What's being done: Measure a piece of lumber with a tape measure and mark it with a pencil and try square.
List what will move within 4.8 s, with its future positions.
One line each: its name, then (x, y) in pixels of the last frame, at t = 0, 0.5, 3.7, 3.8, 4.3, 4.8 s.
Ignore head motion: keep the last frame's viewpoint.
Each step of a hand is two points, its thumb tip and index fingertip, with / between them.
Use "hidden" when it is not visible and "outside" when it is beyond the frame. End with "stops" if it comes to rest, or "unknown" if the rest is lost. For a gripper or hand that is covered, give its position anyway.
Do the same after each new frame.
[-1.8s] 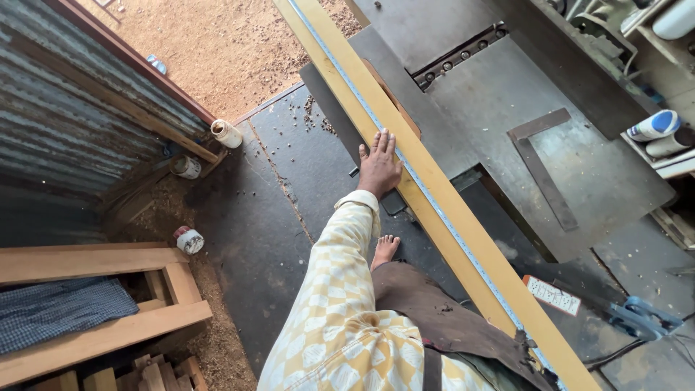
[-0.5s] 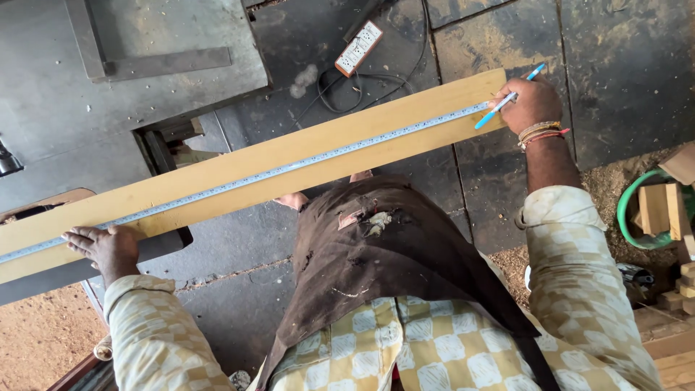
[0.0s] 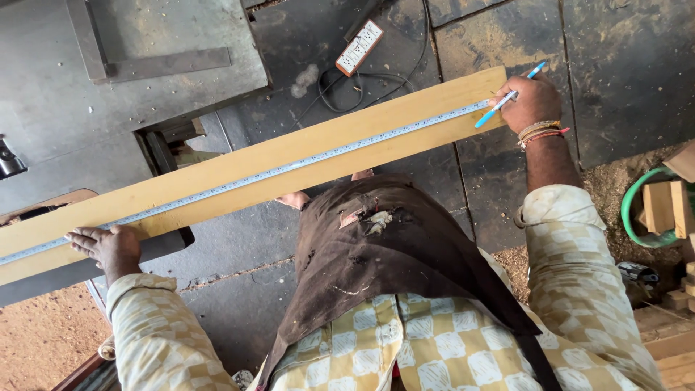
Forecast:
tape measure with white case: (285, 168) (284, 168) (227, 194) (227, 193) (282, 178) (288, 176)
blue and white pen: (510, 96) (510, 95) hidden (503, 108) (508, 105) (507, 103)
left hand: (110, 223)/(71, 228) (113, 222)/(71, 227) (131, 228)/(95, 233) (141, 229)/(106, 229) (152, 217)/(112, 222) (155, 218)/(116, 222)
right hand: (494, 102)/(502, 94) (493, 101)/(503, 93) outside (416, 29)/(419, 14) (487, 112)/(500, 104) (490, 111)/(501, 105)

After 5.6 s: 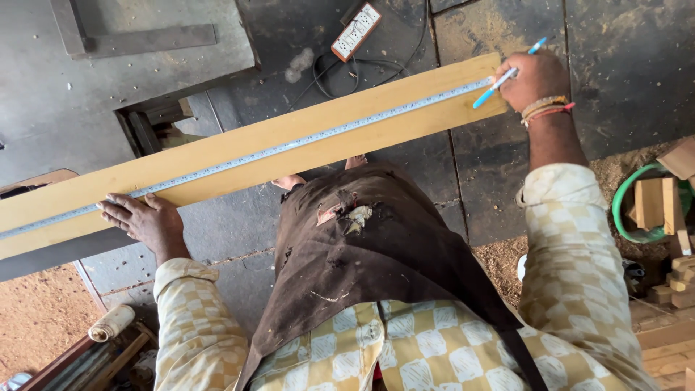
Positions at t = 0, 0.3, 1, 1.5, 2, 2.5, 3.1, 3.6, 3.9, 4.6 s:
tape measure with white case: (280, 149) (280, 147) (279, 150) (192, 167) (147, 148) outside outside outside outside (16, 239)
blue and white pen: (508, 74) (510, 80) (499, 85) (385, 116) (192, 162) (13, 214) outside outside outside outside
left hand: (147, 192)/(105, 195) (146, 194)/(104, 196) (148, 211)/(102, 210) (163, 244)/(128, 239) (132, 336)/(112, 332) (60, 377)/(56, 372) outside outside outside outside
right hand: (499, 81)/(503, 80) (501, 85)/(500, 82) (482, 90)/(491, 85) (370, 124)/(378, 116) (188, 172)/(195, 163) (11, 225)/(17, 208) outside outside outside outside

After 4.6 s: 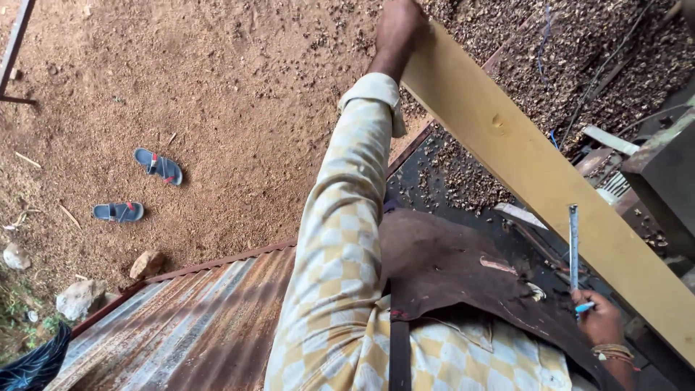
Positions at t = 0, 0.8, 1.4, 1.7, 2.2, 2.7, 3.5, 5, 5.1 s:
tape measure with white case: (574, 261) (561, 268) (555, 278) (547, 268) (529, 254) (640, 227) (667, 211) hidden hidden
blue and white pen: (584, 307) (568, 310) (570, 293) (551, 263) (535, 242) outside outside outside (669, 225)
dark metal try square: outside outside outside outside outside outside outside (667, 210) (616, 212)
left hand: (427, 25)/(421, 15) (422, 17)/(419, 23) (345, 154)/(346, 165) (363, 196)/(367, 200) (373, 174)/(374, 176) (420, 173)/(419, 175) (449, 220)/(441, 218) (634, 241)/(642, 218) (623, 238)/(634, 204)
right hand: (573, 292)/(575, 299) (564, 302)/(561, 299) (550, 282)/(549, 284) (530, 255)/(527, 254) (520, 243)/(517, 241) (689, 231)/outside outside (690, 226)/(679, 221) (650, 222)/(640, 215)

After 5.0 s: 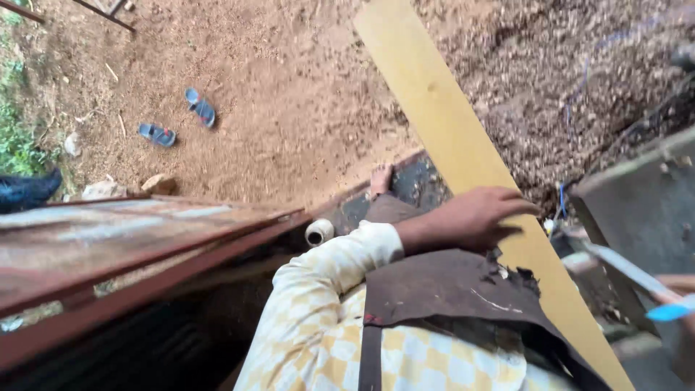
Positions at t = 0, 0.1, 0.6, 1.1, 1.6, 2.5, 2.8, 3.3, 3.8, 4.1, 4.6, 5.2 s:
blue and white pen: (673, 310) (594, 261) (433, 96) (386, 109) (380, 94) stops
dark metal try square: (619, 264) (548, 237) (383, 61) (379, 40) (374, 21) (373, 18) (376, 10) (380, 12) (378, 10) (377, 7) (377, 9) (385, 16)
left hand: (518, 235)/(532, 214) (504, 226)/(524, 194) (362, 100)/(373, 110) (360, 93)/(374, 102) (373, 70)/(384, 80) (370, 45)/(379, 41) (367, 41)/(378, 37) (374, 48)/(385, 52) (362, 36)/(376, 24) (363, 38)/(377, 20) (361, 33)/(378, 22) (403, 12)/(407, 16)
right hand: (632, 281)/(626, 276) (574, 251)/(571, 245) (412, 95)/(422, 74) (371, 114)/(378, 96) (370, 95)/(378, 82) (373, 93)/(384, 87) stops

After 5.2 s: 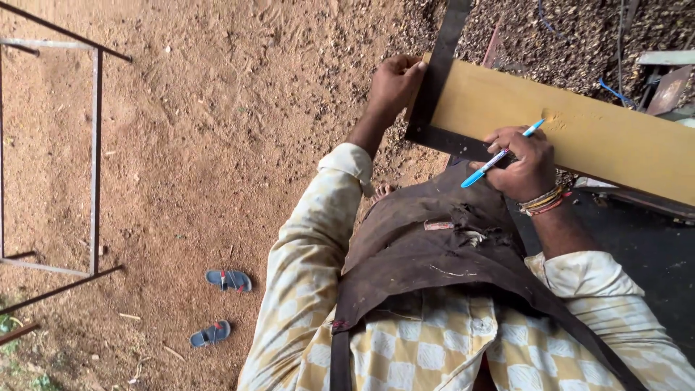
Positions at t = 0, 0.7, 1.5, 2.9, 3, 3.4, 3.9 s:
blue and white pen: (502, 154) (505, 152) (508, 151) (512, 151) (508, 152) (508, 152) (546, 93)
left hand: (423, 62)/(420, 62) (437, 158)/(433, 128) (444, 116)/(452, 115) (446, 113)/(446, 111) (446, 112)/(445, 110) (443, 108)/(455, 109) (437, 109)/(448, 109)
right hand: (474, 164)/(497, 150) (474, 162)/(496, 146) (478, 162)/(501, 146) (477, 162)/(496, 140) (478, 162)/(498, 147) (493, 156)/(495, 142) (526, 91)/(502, 97)

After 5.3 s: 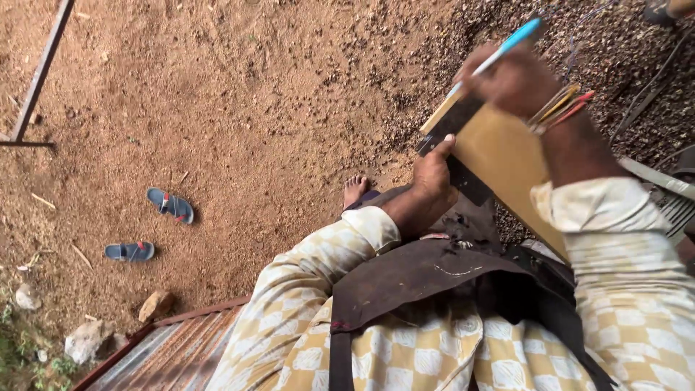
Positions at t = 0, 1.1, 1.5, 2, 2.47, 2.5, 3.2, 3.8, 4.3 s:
blue and white pen: (494, 58) (478, 142) (483, 129) (504, 101) (509, 94) (510, 93) (527, 232) outside outside
dark metal try square: (454, 119) (342, 114) (394, 82) (390, 81) (390, 80) (390, 80) (441, 67) outside outside
left hand: (452, 134)/(461, 140) (355, 144)/(355, 127) (395, 118)/(400, 99) (395, 114)/(397, 98) (394, 115)/(396, 98) (393, 115)/(397, 97) (417, 134)/(433, 108) outside outside
right hand: (465, 76)/(466, 77) (447, 130)/(448, 125) (450, 119)/(452, 118) (466, 93)/(467, 94) (473, 84)/(473, 85) (473, 84)/(474, 85) (516, 203)/(536, 192) outside outside

